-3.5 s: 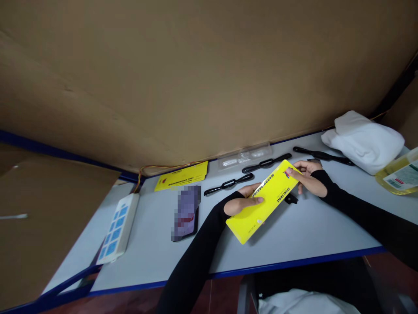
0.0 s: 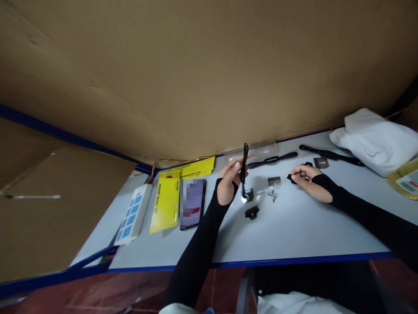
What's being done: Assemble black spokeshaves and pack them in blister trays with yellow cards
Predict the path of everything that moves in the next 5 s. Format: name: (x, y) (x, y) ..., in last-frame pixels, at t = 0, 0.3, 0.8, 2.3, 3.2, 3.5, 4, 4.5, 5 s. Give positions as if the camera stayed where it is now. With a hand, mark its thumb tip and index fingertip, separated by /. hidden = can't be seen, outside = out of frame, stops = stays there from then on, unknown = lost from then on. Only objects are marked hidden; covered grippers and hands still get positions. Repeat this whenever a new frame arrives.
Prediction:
black spokeshave body: (244, 171) (245, 177) (266, 180) (247, 178) (262, 190) (267, 185) (268, 183) (266, 187) (264, 185)
left hand: (245, 163)/(249, 160) (240, 165)/(245, 157) (263, 176)/(260, 177) (254, 168)/(255, 163) (265, 183)/(271, 180) (269, 186)/(270, 181) (272, 188)/(270, 179) (274, 185)/(272, 186) (270, 183)/(270, 184)
right hand: (289, 177)/(291, 176) (284, 183)/(286, 179) (281, 187)/(285, 186) (275, 191)/(268, 179) (275, 186)/(275, 189) (276, 176)/(277, 170) (276, 179)/(274, 172) (272, 185)/(270, 182) (275, 183)/(277, 191)

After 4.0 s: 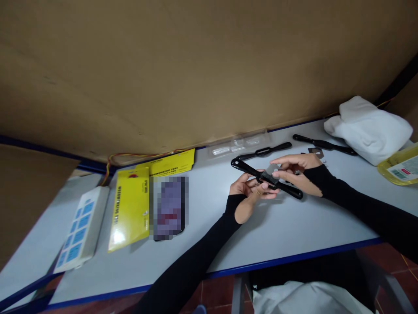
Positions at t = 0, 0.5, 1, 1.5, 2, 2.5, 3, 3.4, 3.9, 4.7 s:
black spokeshave body: (266, 178) (263, 183) (262, 181) (256, 177) (251, 173) (266, 182) (267, 182) (267, 181) (270, 187) (273, 189)
black cap iron: hidden hidden hidden (297, 176) (293, 167) (270, 179) (269, 181) (269, 180) (274, 192) (279, 191)
steel spokeshave blade: (272, 173) (265, 179) (263, 178) (258, 175) (253, 172) (269, 176) (271, 179) (273, 181) (275, 184) hidden
left hand: (270, 184)/(265, 173) (271, 180)/(267, 180) (267, 178)/(264, 178) (259, 172)/(252, 175) (255, 170)/(246, 174) (269, 178)/(265, 178) (270, 180)/(267, 177) (271, 180)/(268, 178) (276, 182)/(275, 184) (282, 189)/(279, 190)
right hand: (274, 173)/(270, 165) (268, 180)/(265, 176) (271, 178)/(273, 186) (295, 167)/(297, 163) (294, 168)/(296, 168) (275, 175)/(276, 175) (270, 180)/(271, 173) (272, 177)/(273, 175) (275, 186)/(276, 173) (283, 193)/(268, 187)

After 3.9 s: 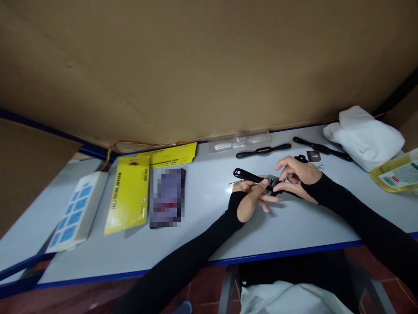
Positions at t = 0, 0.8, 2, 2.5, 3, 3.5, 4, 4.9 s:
black spokeshave body: (268, 184) (270, 186) (266, 183) (266, 183) (254, 173) (254, 174) (257, 175) hidden
black cap iron: (270, 188) (276, 189) (270, 183) (269, 183) (258, 172) (256, 172) (261, 175) hidden
steel spokeshave blade: (272, 181) hidden hidden hidden (258, 167) (256, 167) hidden hidden
small silver screw: (321, 167) (321, 167) (321, 167) (321, 167) (322, 168) (299, 172) (267, 177) (261, 180)
left hand: (273, 179)/(272, 183) (279, 186)/(275, 188) (273, 178)/(270, 180) (273, 178)/(269, 180) (256, 167)/(251, 173) (258, 166)/(251, 169) (262, 169)/(256, 171) unknown
right hand: (272, 183)/(274, 171) (279, 190)/(266, 183) (273, 183)/(271, 178) (273, 183)/(270, 178) (318, 167)/(322, 165) (319, 167)/(315, 168) (272, 175)/(268, 171) (258, 178)/(262, 179)

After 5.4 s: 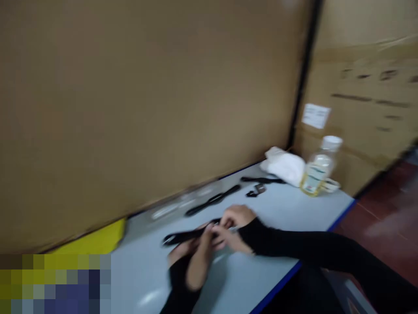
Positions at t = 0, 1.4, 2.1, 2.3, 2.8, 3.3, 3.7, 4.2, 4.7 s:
black spokeshave body: hidden (210, 227) (202, 216) (204, 214) (206, 219) (206, 219) stops
black cap iron: hidden (215, 222) hidden hidden hidden (210, 216) (208, 216) stops
right hand: (212, 232)/(220, 231) (216, 225)/(224, 231) (205, 211)/(201, 212) (205, 210)/(206, 212) (208, 214)/(216, 211) (215, 213)/(219, 214) (220, 215)/(214, 219) (217, 213)/(213, 214) (217, 219)/(209, 224)

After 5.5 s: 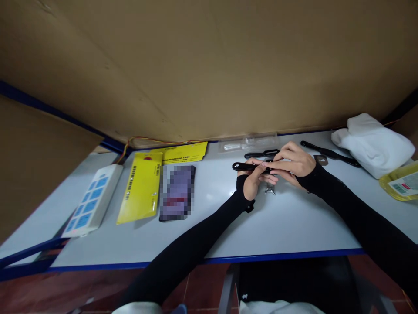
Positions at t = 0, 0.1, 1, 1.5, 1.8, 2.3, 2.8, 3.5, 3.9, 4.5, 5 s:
left hand: (269, 161)/(263, 165) (270, 162)/(264, 165) (269, 162)/(264, 167) (265, 160)/(261, 166) (267, 162)/(264, 167) (265, 161)/(262, 166) (265, 160)/(263, 166) (265, 162)/(263, 167) (265, 163)/(263, 167) (262, 161)/(260, 166) (260, 159)/(258, 165)
right hand: (275, 167)/(263, 167) (272, 168)/(267, 166) (266, 167)/(271, 167) (274, 175)/(273, 177) (272, 165)/(267, 165) (276, 164)/(266, 159) (276, 165)/(270, 166) (273, 167)/(277, 169) (275, 169)/(264, 167) (282, 177)/(262, 174) (287, 174)/(266, 172)

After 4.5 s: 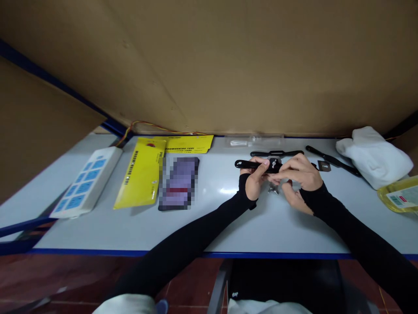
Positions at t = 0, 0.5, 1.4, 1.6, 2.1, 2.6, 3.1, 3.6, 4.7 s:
black spokeshave body: (270, 166) (269, 165) (272, 169) (272, 169) (270, 171) (275, 170) (292, 162) (304, 153) (284, 163)
black cap iron: (274, 165) (273, 163) (274, 169) (275, 168) (275, 164) (279, 169) (296, 163) (308, 155) (288, 161)
small silver screw: (274, 162) (273, 162) hidden hidden hidden (280, 168) (298, 163) (309, 155) (289, 161)
clear plastic blister tray: (255, 142) (255, 142) (255, 142) (255, 142) (255, 142) (255, 142) (263, 141) (246, 103) (283, 174)
left hand: (273, 160)/(267, 165) (271, 158)/(266, 164) (276, 163)/(271, 170) (275, 162)/(271, 168) (272, 168)/(272, 170) (279, 163)/(276, 170) (262, 147)/(261, 133) (246, 119)/(244, 113) (273, 159)/(278, 160)
right hand: (289, 177)/(271, 173) (294, 176)/(274, 171) (279, 165)/(284, 174) (280, 164)/(286, 174) (277, 167)/(280, 175) (278, 176)/(284, 159) (289, 169)/(293, 166) (297, 161)/(304, 159) (291, 169)/(291, 163)

